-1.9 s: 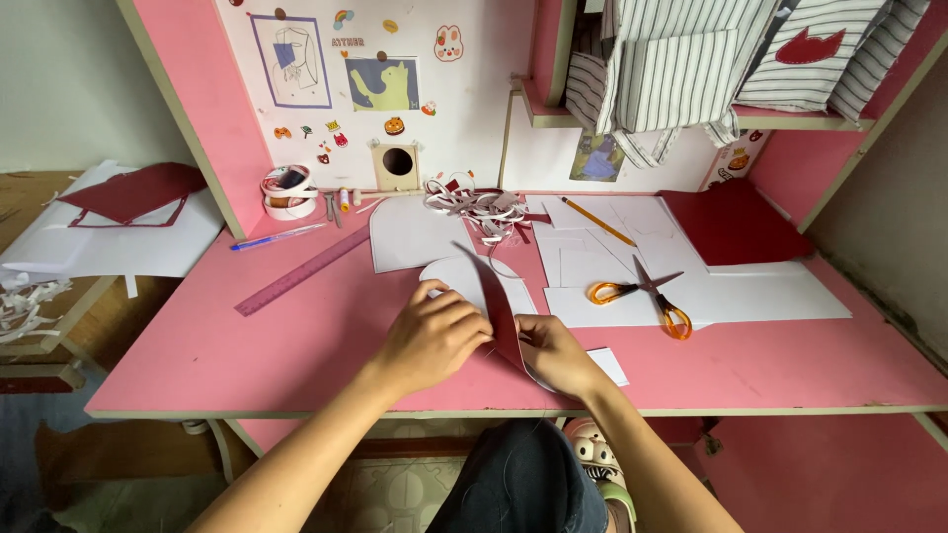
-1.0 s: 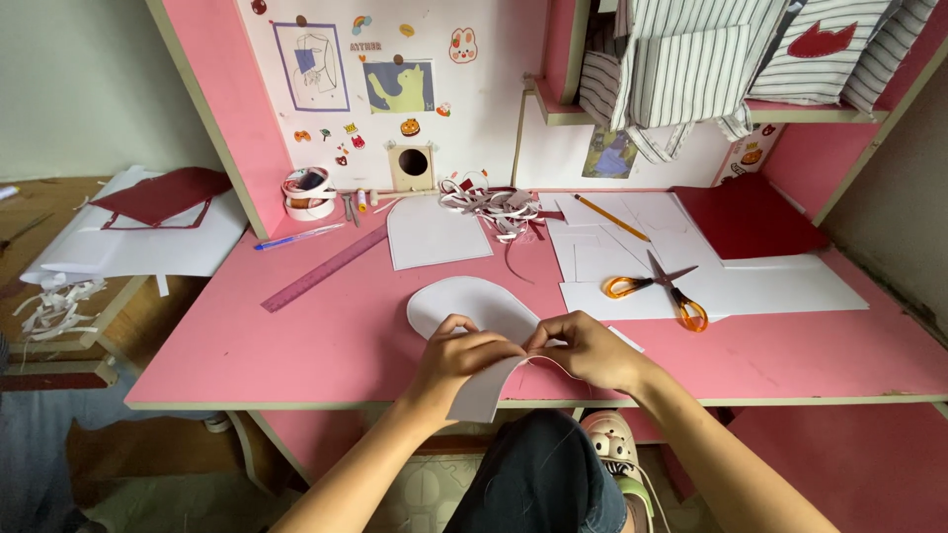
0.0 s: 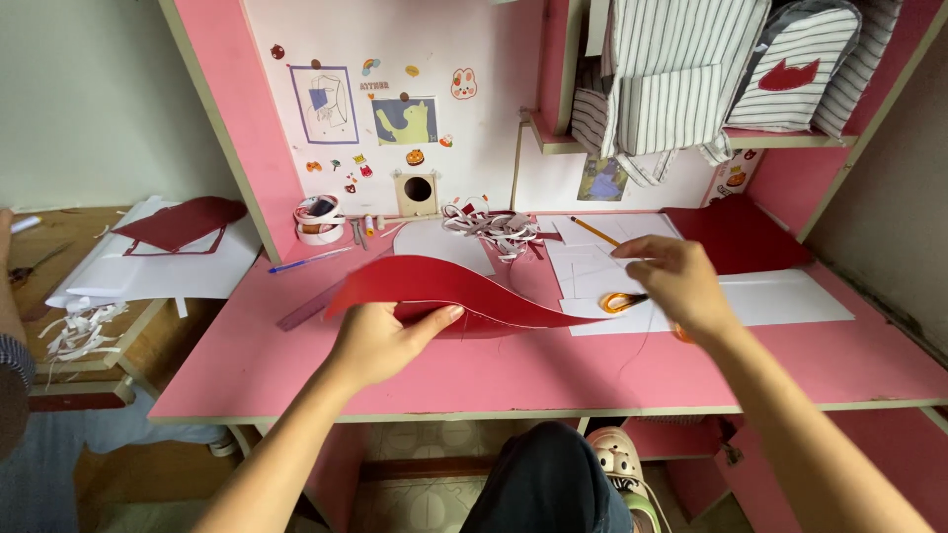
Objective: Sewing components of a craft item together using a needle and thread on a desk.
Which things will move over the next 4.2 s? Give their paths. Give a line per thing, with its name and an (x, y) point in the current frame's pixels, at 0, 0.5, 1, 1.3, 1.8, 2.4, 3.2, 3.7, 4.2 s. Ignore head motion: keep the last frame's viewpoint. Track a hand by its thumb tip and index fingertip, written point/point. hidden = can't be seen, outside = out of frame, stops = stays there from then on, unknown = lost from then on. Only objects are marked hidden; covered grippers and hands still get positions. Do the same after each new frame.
red and white arched panel with stitched strip: (452, 298) (481, 271) (503, 282) (456, 262) (438, 246) (444, 271) (428, 277) (499, 347) (493, 344)
sewing needle with thread: (612, 258) (585, 256) (543, 252) (649, 219) (644, 270) (663, 291) (729, 311) (768, 333) (548, 314)
left hand: (465, 303)/(455, 296) (465, 249)/(452, 242) (479, 258)/(459, 249) (417, 252)/(406, 249) (436, 232)/(414, 230) (441, 265)/(430, 270) (429, 275)/(435, 279) (460, 376)/(513, 373) (479, 396)/(500, 383)
right hand: (628, 270)/(611, 252) (591, 248)/(601, 220) (568, 252)/(562, 259) (647, 225)/(646, 226) (645, 276)/(649, 279) (663, 295)/(670, 312) (732, 311)/(768, 343) (785, 343)/(764, 316) (562, 331)/(549, 311)

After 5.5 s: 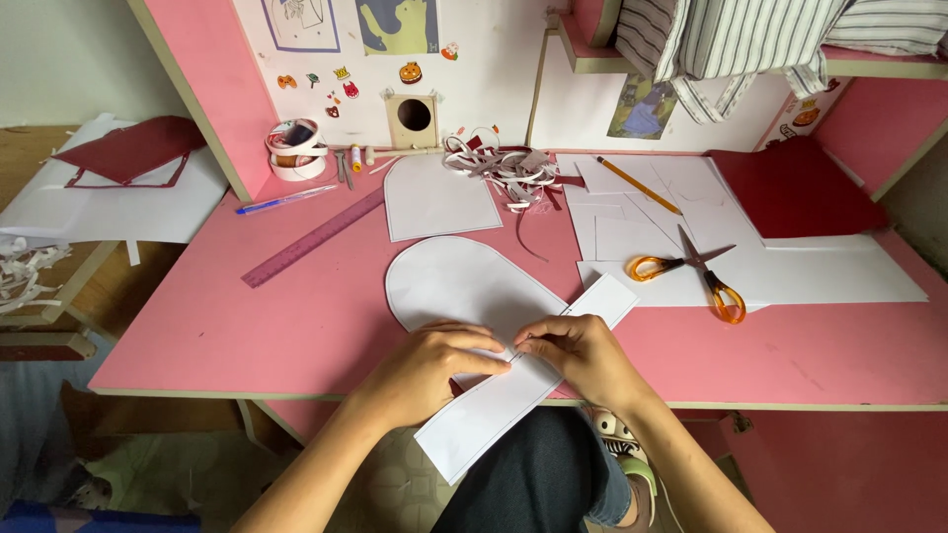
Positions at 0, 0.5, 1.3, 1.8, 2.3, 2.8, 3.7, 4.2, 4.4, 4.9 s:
left hand: (484, 387)/(503, 372) (487, 391)/(504, 372) (489, 392)/(503, 373) (491, 397)/(502, 375) (491, 396)/(505, 377) (499, 348)/(530, 342) (457, 390)/(494, 365) (494, 444)/(487, 366) (500, 435)/(483, 371) (479, 369)/(458, 381)

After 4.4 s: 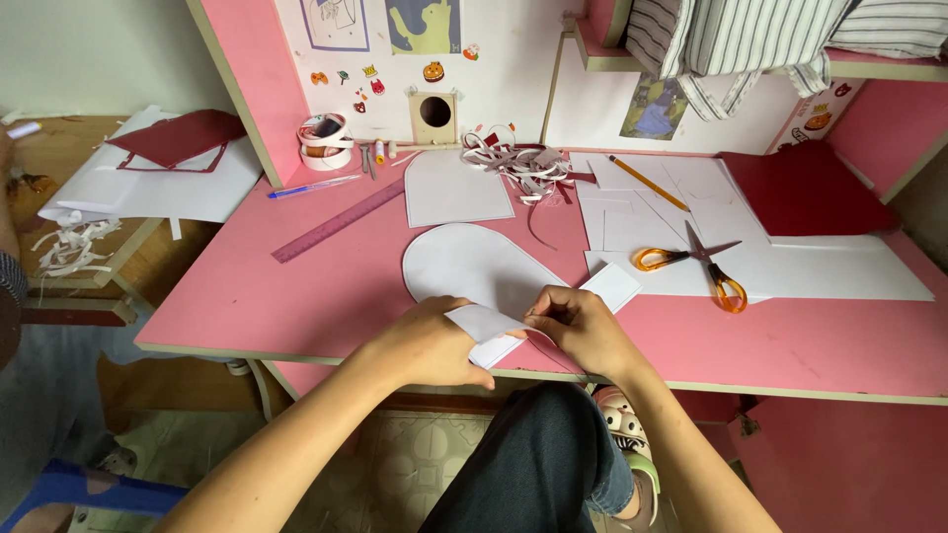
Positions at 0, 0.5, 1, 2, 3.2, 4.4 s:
red and white arched panel with stitched strip: (496, 299) (496, 298) (504, 285) (490, 283) (498, 255) (497, 290)
sewing needle with thread: (524, 321) (526, 324) (526, 317) (595, 276) (538, 287) (523, 299)
left hand: (504, 394)/(491, 339) (488, 337)/(467, 346) (486, 314)/(508, 308) (492, 305)/(497, 313) (506, 276)/(507, 258) (479, 293)/(499, 276)
right hand: (526, 321)/(526, 321) (524, 327)/(525, 323) (530, 326)/(523, 324) (612, 264)/(611, 279) (546, 302)/(542, 300) (522, 299)/(513, 292)

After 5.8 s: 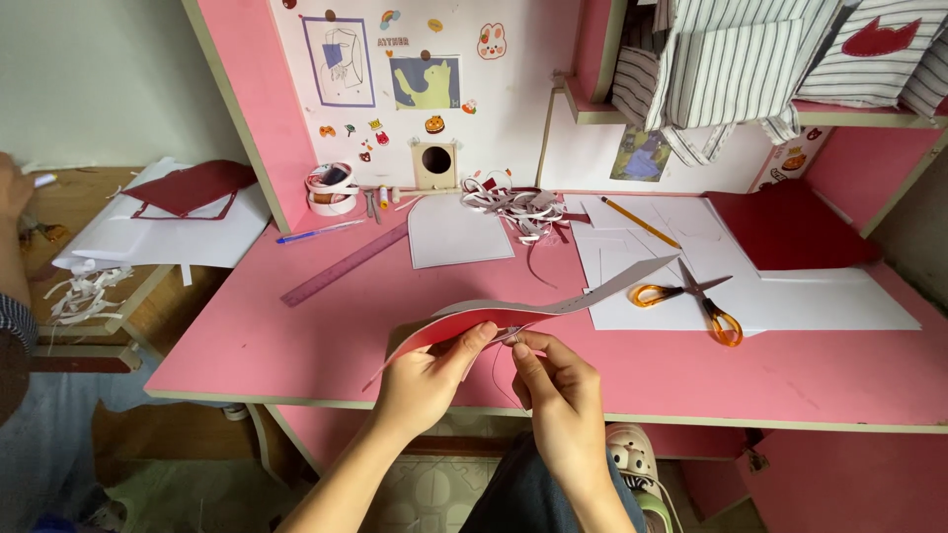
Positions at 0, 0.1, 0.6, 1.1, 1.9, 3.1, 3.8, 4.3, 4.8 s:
red and white arched panel with stitched strip: (486, 314) (486, 315) (493, 312) (508, 324) (493, 333) (489, 350) (474, 344) (486, 343) (472, 338)
sewing needle with thread: (507, 338) (508, 336) (510, 334) (511, 343) (513, 355) (540, 347) (825, 227) (509, 368) (805, 269)
left hand: (488, 322)/(498, 330) (491, 326)/(498, 334) (492, 330)/(508, 331) (523, 412)/(513, 335) (497, 348)/(508, 352) (503, 350)/(515, 346) (464, 368)/(469, 369) (481, 375)/(492, 372) (428, 350)/(458, 323)
right hand: (519, 348)/(502, 345) (521, 347)/(507, 346) (522, 341)/(504, 346) (530, 351)/(517, 365) (515, 361)/(503, 365) (543, 346)/(543, 332) (829, 234)/(817, 236) (508, 366)/(511, 367) (799, 265)/(807, 275)

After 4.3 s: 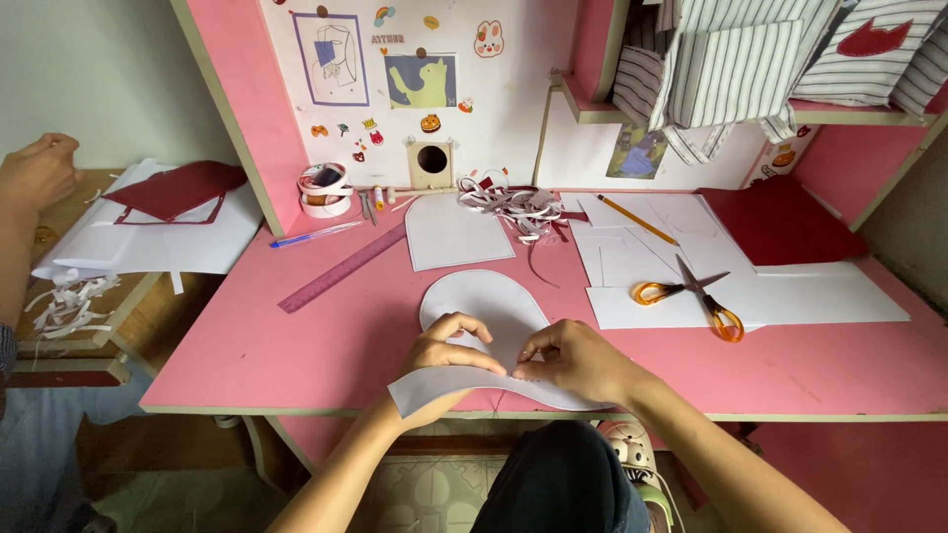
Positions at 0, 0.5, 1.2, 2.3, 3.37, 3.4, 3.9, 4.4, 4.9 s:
red and white arched panel with stitched strip: (492, 348) (476, 342) (447, 334) (489, 325) (505, 334) stops
sewing needle with thread: (514, 372) (797, 264) (748, 254) (599, 354) (654, 282) (657, 280) (570, 282) (506, 356) (503, 354)
left hand: (485, 379)/(497, 375) (430, 355)/(459, 326) (434, 349)/(433, 363) (502, 333)/(498, 331) (541, 305)/(540, 309) (555, 304)/(551, 313) (484, 334)/(500, 319) (479, 385)/(484, 359) (480, 378)/(478, 350)
right hand: (513, 370)/(516, 370) (793, 261)/(800, 270) (748, 251)/(756, 256) (547, 315)/(551, 306) (655, 267)/(648, 262) (660, 260)/(655, 256) (560, 281)/(556, 280) (506, 346)/(497, 345) (505, 345)/(498, 341)

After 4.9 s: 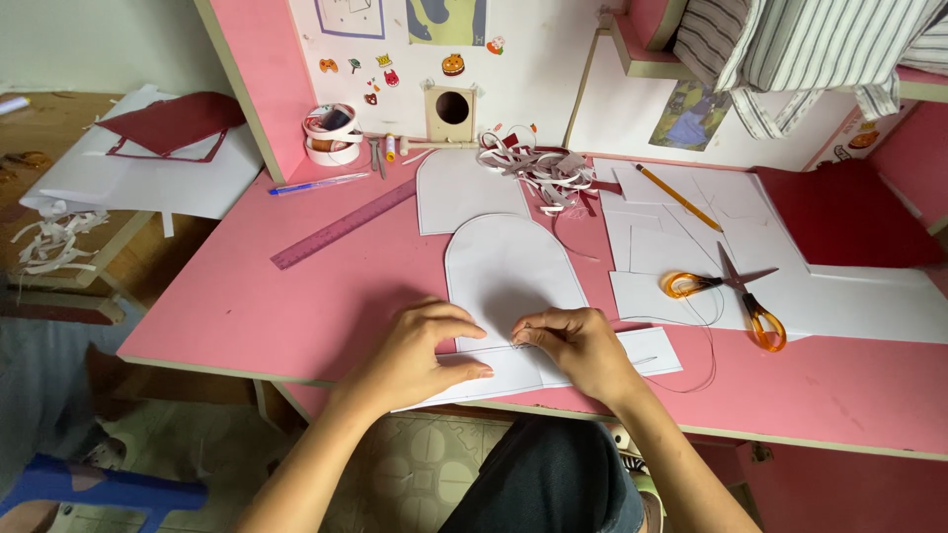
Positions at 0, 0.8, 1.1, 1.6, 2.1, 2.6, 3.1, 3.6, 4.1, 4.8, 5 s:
red and white arched panel with stitched strip: (518, 315) (542, 309) (539, 308) (528, 305) (515, 302) (515, 300) (513, 298) (517, 297) (523, 300) (521, 296) (515, 299)
sewing needle with thread: (514, 342) (538, 334) (522, 324) (529, 323) (514, 336) (527, 325) (526, 328) (521, 320) (528, 318) stops
left hand: (484, 372)/(485, 339) (512, 261)/(505, 292) (493, 366)/(512, 329) (482, 354)/(510, 331) (482, 339)/(490, 340) (482, 337)/(491, 344) (486, 337)/(493, 341) (499, 323)/(492, 326) (505, 336)/(495, 307) (516, 325)/(519, 327) (512, 323)/(513, 323)
right hand: (516, 335)/(509, 330) (530, 336)/(516, 334) (525, 333)/(515, 330) (520, 335)/(513, 336) (515, 334)/(513, 336) (524, 332)/(524, 333) (520, 335)/(522, 338) (524, 319)/(519, 326) (529, 320)/(526, 328) (529, 321)/(525, 337) (535, 311)/(528, 322)

